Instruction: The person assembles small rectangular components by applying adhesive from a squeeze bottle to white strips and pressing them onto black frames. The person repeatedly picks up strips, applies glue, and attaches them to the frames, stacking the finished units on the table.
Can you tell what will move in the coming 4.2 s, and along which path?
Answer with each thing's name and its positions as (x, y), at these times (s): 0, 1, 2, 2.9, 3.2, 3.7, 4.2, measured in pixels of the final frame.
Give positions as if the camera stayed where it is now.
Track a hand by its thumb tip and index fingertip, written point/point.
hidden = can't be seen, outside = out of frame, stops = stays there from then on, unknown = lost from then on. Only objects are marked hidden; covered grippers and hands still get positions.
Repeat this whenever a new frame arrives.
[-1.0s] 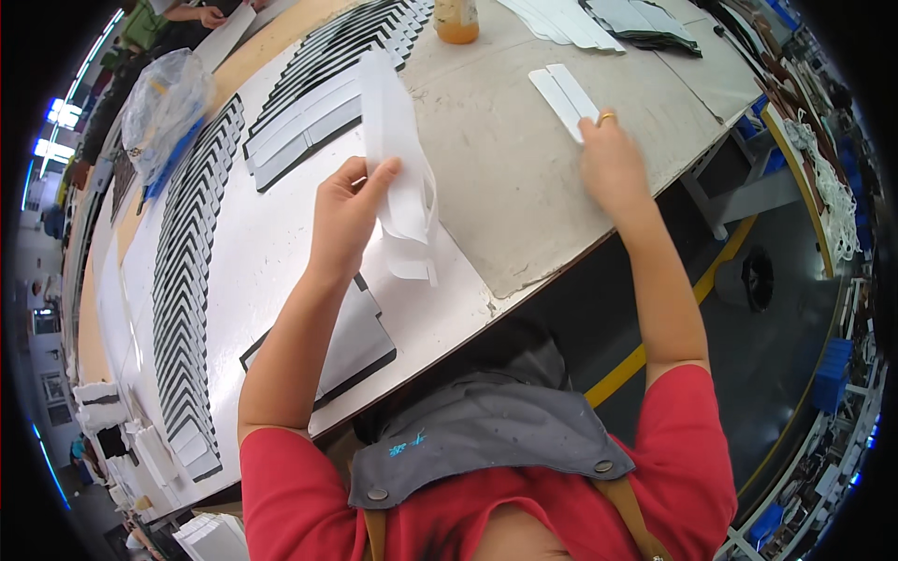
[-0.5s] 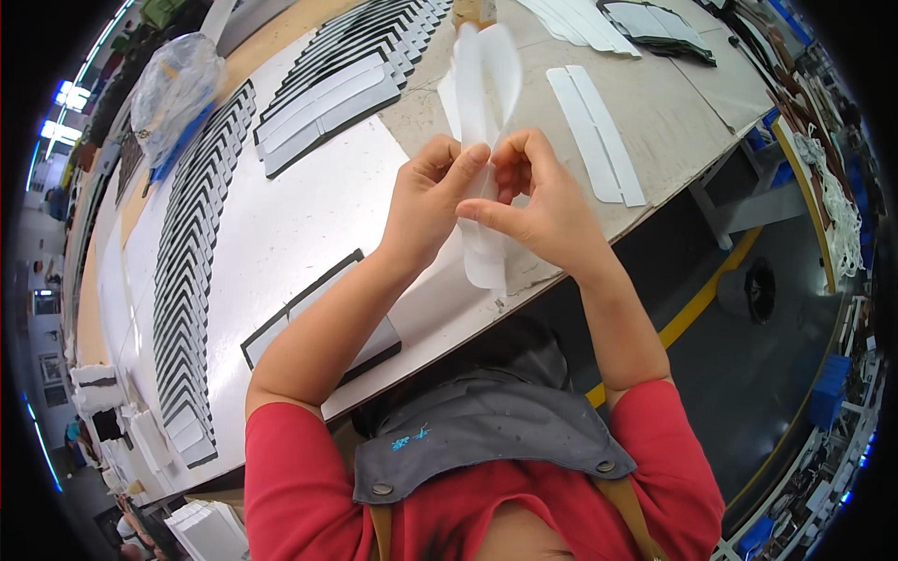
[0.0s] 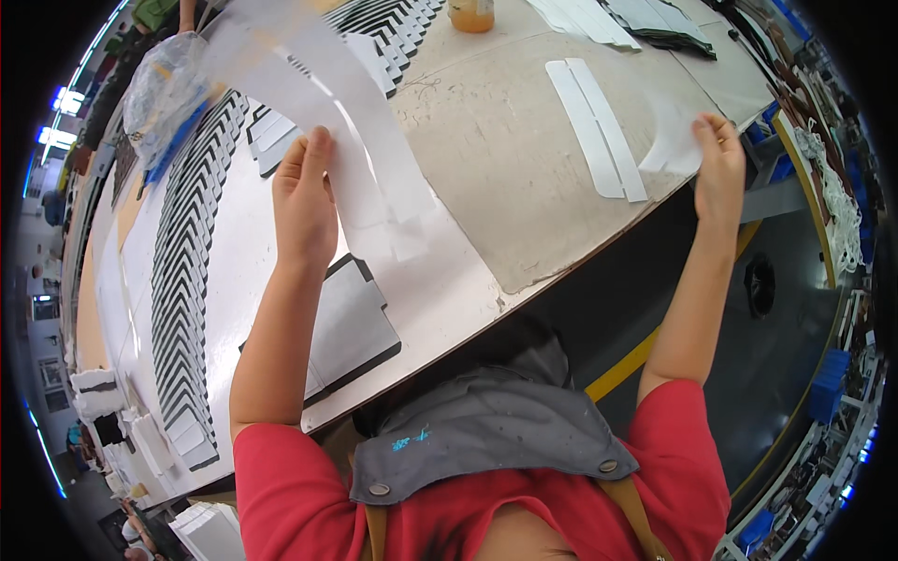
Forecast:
white slotted strip: (673, 143) (535, 137) stops
white slotted strip: (344, 133) (440, 159) (463, 185) stops
white slotted strip: hidden (484, 170) (618, 113) (634, 119) stops
left hand: (318, 128)/(343, 139) (403, 155)/(425, 170) (509, 164)/(515, 159) (537, 156)/(543, 138) (460, 161)/(458, 118) (227, 307)/(286, 321) (167, 391)/(170, 358)
right hand: (698, 122)/(694, 116) (478, 154)/(462, 159) (629, 92)/(618, 81) (661, 96)/(650, 87) (560, 75)/(520, 41) (305, 400)/(264, 329) (415, 314)/(377, 318)

